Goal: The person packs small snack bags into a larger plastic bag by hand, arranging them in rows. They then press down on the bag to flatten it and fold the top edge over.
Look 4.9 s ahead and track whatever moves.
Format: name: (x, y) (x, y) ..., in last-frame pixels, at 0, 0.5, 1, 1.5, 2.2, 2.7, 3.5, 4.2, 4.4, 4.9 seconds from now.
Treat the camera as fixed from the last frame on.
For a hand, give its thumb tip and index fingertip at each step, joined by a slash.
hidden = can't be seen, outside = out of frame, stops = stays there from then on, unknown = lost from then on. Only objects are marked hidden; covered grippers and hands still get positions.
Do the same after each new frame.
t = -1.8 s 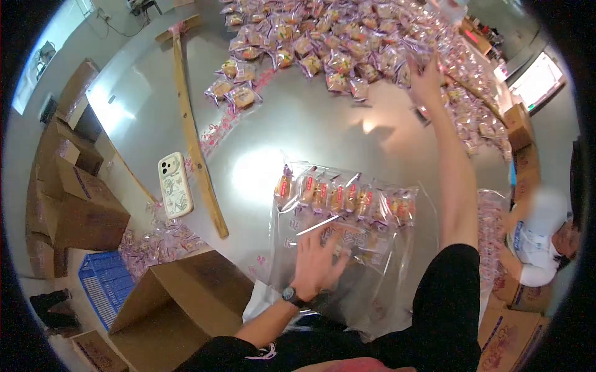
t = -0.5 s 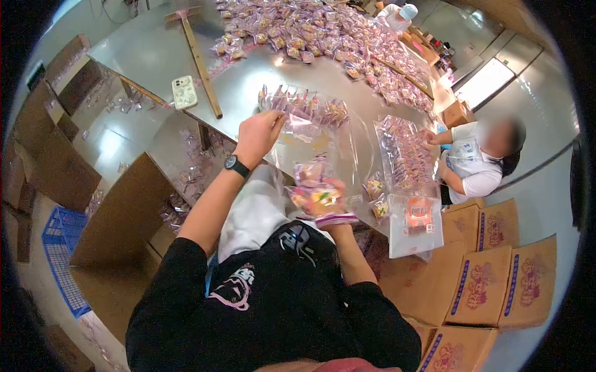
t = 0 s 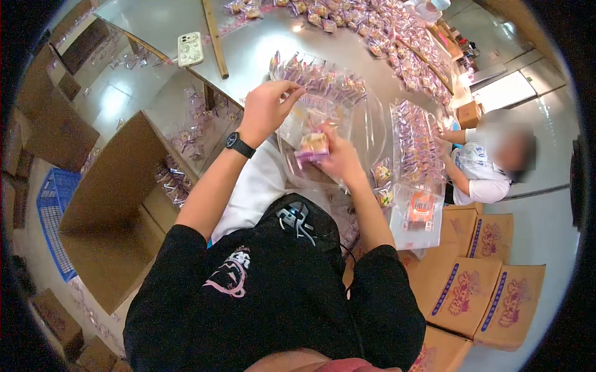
large clear plastic bag: (315, 113) (310, 102) (304, 99) (297, 98) (305, 101) (306, 102) (304, 101) (308, 110) stops
handful of purple snack packets: (315, 142) (304, 104) (300, 103) (294, 98) (291, 94) (291, 97) (288, 98) (291, 96) (291, 93) (298, 99)
left hand: (303, 93)/(298, 90) (307, 123)/(307, 117) (296, 137)/(296, 128) (288, 147)/(265, 102) (274, 131)/(272, 110) (271, 130)/(271, 114) (310, 157)/(309, 142) (282, 108)/(286, 105) (278, 107)/(281, 102) (276, 109)/(282, 108)
right hand: (312, 155)/(317, 126) (300, 120)/(316, 100) (293, 115)/(296, 100) (283, 103)/(299, 92) (278, 105)/(287, 87) (295, 113)/(311, 90) (293, 113)/(286, 87) (303, 118)/(312, 96) (305, 108)/(316, 95) (325, 97)/(318, 99)

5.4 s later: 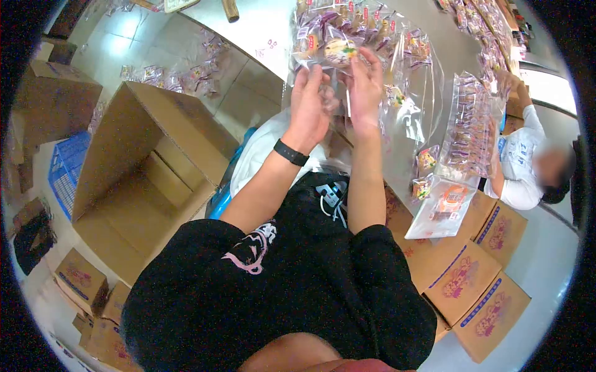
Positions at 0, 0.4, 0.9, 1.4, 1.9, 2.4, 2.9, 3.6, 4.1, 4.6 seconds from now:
handful of purple snack packets: (335, 52) (328, 51) (333, 47) (337, 44) (335, 46) (337, 45) (344, 46) (355, 65) (345, 59) (340, 65)
left hand: (317, 67)/(317, 67) (332, 71)/(311, 51) (332, 64)/(315, 55) (326, 65)/(318, 66) (333, 75)/(301, 57) (333, 68)/(321, 63) (350, 79)/(361, 61) (348, 76)/(355, 57) (331, 62)/(337, 40) (335, 62)/(344, 46)
right hand: (352, 58)/(357, 49) (339, 63)/(349, 42) (339, 63)/(353, 44) (369, 66)/(369, 42) (343, 69)/(356, 47) (342, 67)/(354, 52) (351, 88)/(378, 56) (378, 90)/(390, 78) (374, 70)/(371, 57) (358, 72)/(343, 64)

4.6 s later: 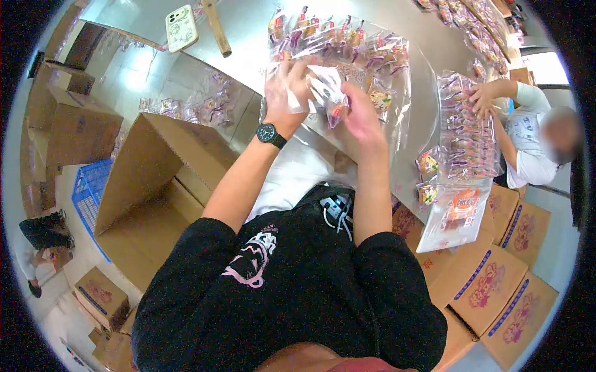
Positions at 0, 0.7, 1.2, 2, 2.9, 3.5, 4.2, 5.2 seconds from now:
large clear plastic bag: (335, 82) (327, 84) (328, 84) (328, 83) (325, 83) (324, 77) stops
handful of purple snack packets: (321, 82) (315, 72) (307, 60) (310, 65) (312, 66) (311, 62) (313, 55) (308, 56)
left hand: (316, 79)/(321, 64) (299, 82)/(304, 61) (304, 76)/(298, 66) (317, 85)/(311, 65) (310, 76)/(310, 59) (320, 78)/(323, 60) (338, 85)/(343, 66) (335, 81)/(335, 66)
right hand: (339, 86)/(327, 81) (353, 79)/(336, 57) (318, 74)/(319, 62) (325, 87)/(332, 66) (329, 85)/(349, 68) (333, 88)/(353, 61) (346, 91)/(352, 63) (357, 59)/(363, 40)

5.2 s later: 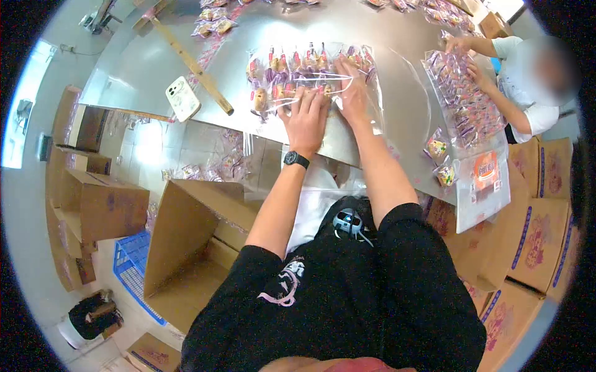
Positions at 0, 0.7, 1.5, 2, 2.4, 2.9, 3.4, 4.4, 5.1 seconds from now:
large clear plastic bag: (312, 107) (308, 100) (311, 100) (312, 101) (315, 102) (315, 97) (310, 92) (310, 99) (304, 92)
handful of purple snack packets: (296, 94) (294, 94) (296, 93) (293, 94) (294, 94) (296, 90) (294, 97) (300, 117) (298, 106)
left hand: (326, 106)/(321, 94) (325, 111)/(321, 97) (326, 111)/(320, 98) (325, 112)/(319, 101) (324, 111)/(321, 96) (328, 109)/(322, 93) (318, 113)/(314, 94) (326, 128)/(323, 113) (328, 117)/(325, 100)
right hand: (338, 80)/(336, 61) (329, 77)/(327, 61) (336, 72)/(338, 52) (336, 71)/(323, 57) (338, 89)/(336, 63) (375, 13)/(373, 9) (291, 5)/outside outside outside

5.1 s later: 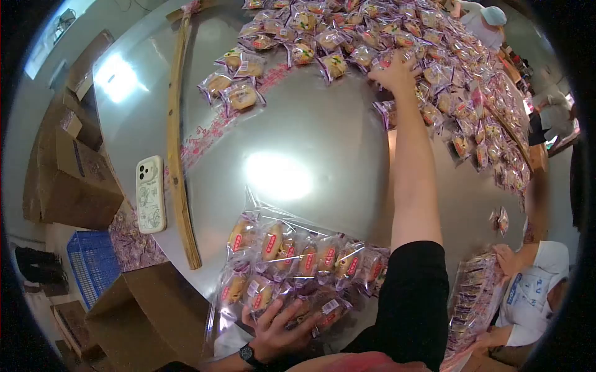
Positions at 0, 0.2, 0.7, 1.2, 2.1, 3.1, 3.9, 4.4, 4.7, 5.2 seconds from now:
large clear plastic bag: (300, 279) (299, 280) (308, 305) (301, 318) (295, 334) (299, 337) (304, 315) (304, 322) (306, 318) (306, 325)
handful of purple snack packets: (282, 299) (282, 301) (285, 298) (281, 303) (278, 309) (277, 309) (277, 307) (275, 300) (275, 296) (271, 307)
handful of purple snack packets: (393, 61) (401, 62) (485, 170) outside outside (348, 341) (349, 318) (347, 332) (348, 326) (350, 331)
left hand: (310, 329)/(316, 317) (307, 326)/(315, 316) (304, 323)/(316, 313) (305, 328)/(306, 322) (325, 337)/(307, 323) (315, 340)/(305, 330) (320, 341)/(326, 325) (309, 328)/(326, 318) (309, 325)/(320, 312) (323, 340)/(304, 318)
right hand: (371, 76)/(398, 51) (381, 73)/(405, 53) (460, 202)/(471, 174) outside outside (320, 335)/(362, 321) (356, 325)/(372, 301) (339, 330)/(381, 319) (338, 320)/(377, 312) (343, 326)/(382, 319)

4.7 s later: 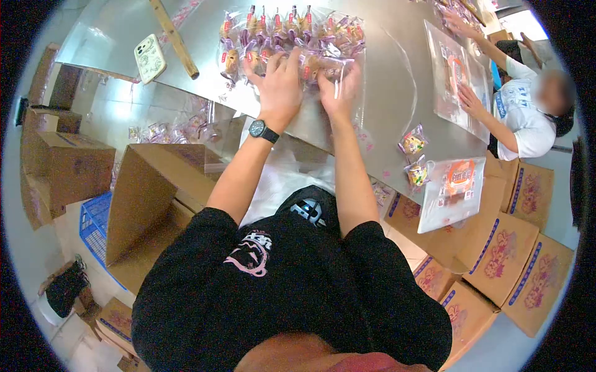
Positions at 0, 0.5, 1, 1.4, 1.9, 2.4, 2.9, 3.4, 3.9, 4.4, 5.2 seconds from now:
handful of purple snack packets: (328, 68) (330, 69) (321, 68) (312, 77) (302, 84) (321, 74) (331, 68) (332, 68) (332, 72) (332, 72) (330, 78)
left hand: (295, 78)/(296, 51) (311, 81)/(283, 48) (300, 92)/(275, 59) (287, 105)/(260, 79) (298, 101)/(275, 72) (301, 81)/(288, 59) (304, 73)/(310, 63) (314, 75)/(312, 58) (317, 74)/(314, 67) (317, 77)/(320, 64) (320, 78)/(328, 63)
right hand: (319, 71)/(348, 59) (323, 67)/(355, 64) (313, 72)/(347, 67) (309, 86)/(331, 67) (291, 103)/(302, 67) (307, 89)/(332, 65) (316, 75)/(343, 50) (320, 78)/(343, 57) (324, 81)/(345, 55) (324, 77)/(345, 64) (317, 80)/(343, 64)

